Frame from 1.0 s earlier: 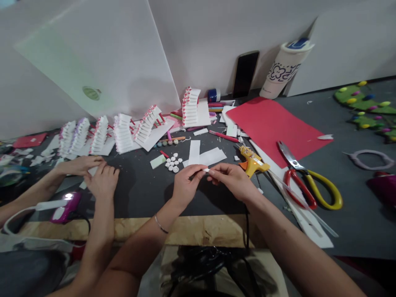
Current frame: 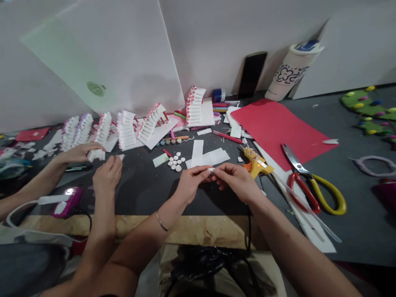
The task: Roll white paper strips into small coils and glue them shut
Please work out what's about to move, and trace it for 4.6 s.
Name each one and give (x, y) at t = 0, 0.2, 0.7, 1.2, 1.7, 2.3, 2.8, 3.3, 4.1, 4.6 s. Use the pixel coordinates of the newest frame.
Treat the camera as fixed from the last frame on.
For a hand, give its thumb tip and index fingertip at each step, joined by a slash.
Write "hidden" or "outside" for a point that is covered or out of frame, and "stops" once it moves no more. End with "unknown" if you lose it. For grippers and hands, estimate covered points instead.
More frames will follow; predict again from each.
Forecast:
small white paper coil: (211, 169) (211, 168) (206, 164) (204, 164) (204, 163) (200, 163) (198, 162) (198, 162) (194, 158) (195, 162)
yellow hot glue gun: (257, 163) (257, 163) (257, 163) (257, 163) (252, 161) (254, 158) (235, 177) (234, 177) (250, 158) (246, 159)
left hand: (212, 172)/(212, 169) (211, 170)/(210, 168) (201, 166)/(203, 166) (202, 165)/(205, 166) (200, 165)/(201, 167) (199, 166)/(197, 162) (199, 165)/(198, 160) (200, 165)/(199, 157) (196, 162)/(194, 154) (197, 167)/(190, 155)
right hand: (212, 170)/(215, 177) (214, 168)/(216, 176) (216, 167)/(216, 168) (246, 174)/(257, 180) (248, 171)/(255, 171) (242, 168)/(240, 167) (221, 183)/(225, 184) (219, 183)/(223, 182) (240, 162)/(235, 165) (241, 166)/(240, 167)

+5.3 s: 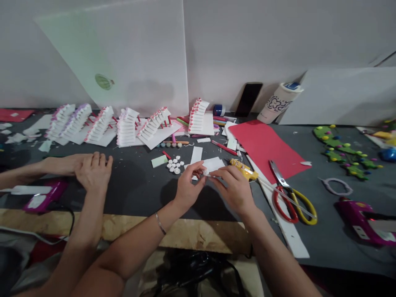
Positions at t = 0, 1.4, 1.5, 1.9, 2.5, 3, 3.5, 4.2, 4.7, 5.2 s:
small white paper coil: (206, 172) (211, 173) (211, 173) (211, 175) (214, 175) (212, 173) (207, 170) stops
left hand: (207, 178)/(203, 164) (210, 176)/(208, 174) (210, 176)/(209, 174) (210, 177)/(210, 175) (215, 179)/(213, 176) (212, 176)/(211, 171) (207, 171)/(208, 169) (210, 177)/(205, 171) (207, 176)/(207, 171) (202, 173)/(205, 170)
right hand: (213, 177)/(210, 177) (214, 177)/(212, 179) (214, 177)/(212, 179) (214, 177)/(219, 178) (223, 171)/(222, 170) (232, 164)/(229, 168) (232, 166)/(217, 163) (237, 165)/(221, 168) (226, 173)/(216, 171) (224, 173)/(216, 172)

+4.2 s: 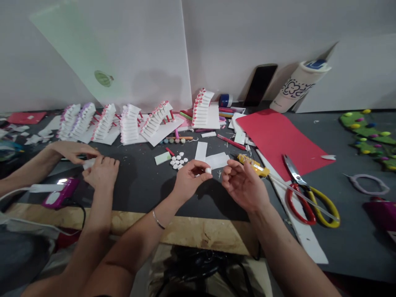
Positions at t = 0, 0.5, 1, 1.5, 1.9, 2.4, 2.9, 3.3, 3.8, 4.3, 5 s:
small white paper coil: (209, 170) (208, 170) (207, 170) (170, 171) (169, 168) stops
left hand: (214, 176)/(208, 169) (210, 175)/(210, 169) (205, 171)/(208, 168) (169, 174)/(168, 171) (161, 173)/(164, 170) (170, 171)/(172, 168) (199, 169)/(204, 169) (226, 177)/(229, 176) (218, 177)/(221, 179) (220, 176)/(220, 175) (215, 174)/(215, 178)
right hand: (244, 162)/(226, 166) (231, 171)/(220, 168) (229, 171)/(220, 169) (238, 166)/(231, 169) (237, 168)/(231, 172) (225, 172)/(223, 174) (232, 175)/(210, 173) (231, 171)/(209, 177) (220, 172)/(209, 175) (217, 173)/(209, 177) (219, 176)/(205, 179)

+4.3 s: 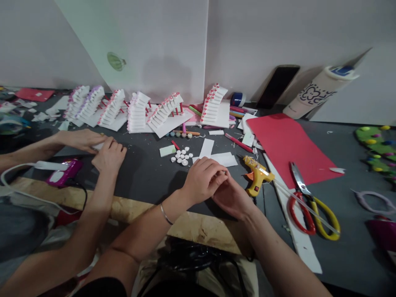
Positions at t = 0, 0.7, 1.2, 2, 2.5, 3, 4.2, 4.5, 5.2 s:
white paper strip: (206, 150) (206, 150) (206, 150) (206, 150) (206, 150) (206, 150) (206, 150) (207, 154) (193, 193)
left hand: (225, 174)/(225, 174) (220, 172)/(219, 176) (222, 175)/(225, 175) (213, 173)/(214, 178) (223, 175)/(227, 176) (219, 176)/(220, 180) (216, 165)/(209, 168) (206, 167)/(202, 165) (185, 188)/(182, 184)
right hand: (223, 171)/(213, 174) (224, 174)/(208, 176) (224, 173)/(212, 175) (223, 175)/(206, 176) (224, 178)/(210, 183) (221, 179)/(214, 183) (269, 248)/(236, 235) unknown

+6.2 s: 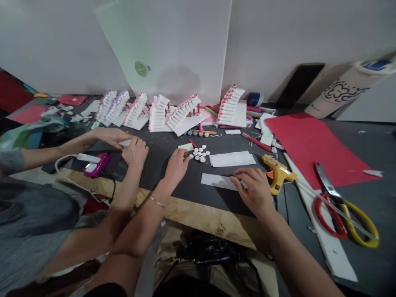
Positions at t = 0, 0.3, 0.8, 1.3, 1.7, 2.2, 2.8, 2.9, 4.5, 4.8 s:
small white paper coil: (191, 156) (191, 155) (191, 155) (191, 155) (193, 156) (230, 176) (228, 179) (224, 176) (205, 136) (205, 136)
left hand: (189, 158)/(190, 155) (190, 157)/(191, 157) (190, 157)/(192, 157) (190, 159)/(191, 158) (193, 157)/(193, 154) (231, 178)/(227, 173) (229, 181)/(226, 177) (223, 177)/(220, 173) (203, 138)/(203, 140) (207, 131)/(203, 139)
right hand: (232, 178)/(233, 182) (236, 178)/(234, 181) (238, 178)/(235, 181) (238, 179)/(236, 182) (241, 177)/(236, 177) (233, 182)/(234, 182) (232, 182)/(230, 185) (232, 181)/(229, 184) (242, 172)/(236, 179) (253, 170)/(247, 176)

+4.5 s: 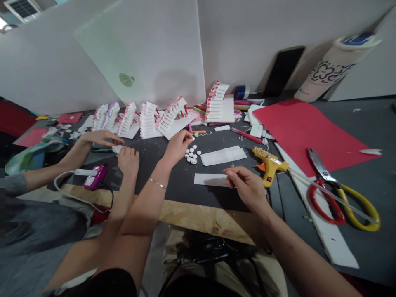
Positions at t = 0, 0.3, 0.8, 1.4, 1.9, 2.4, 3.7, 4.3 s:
white paper strip: (215, 180) (215, 180) (215, 180) (215, 180) (219, 177) (225, 174) (215, 187) (199, 184)
left hand: (191, 139)/(191, 142) (193, 133)/(191, 141) (197, 136)/(198, 137) (194, 138)/(195, 138) (211, 178)/(213, 171) (216, 171)/(217, 173) (201, 182)/(205, 184) (204, 177)/(204, 186)
right hand: (228, 170)/(225, 177) (238, 167)/(234, 173) unknown

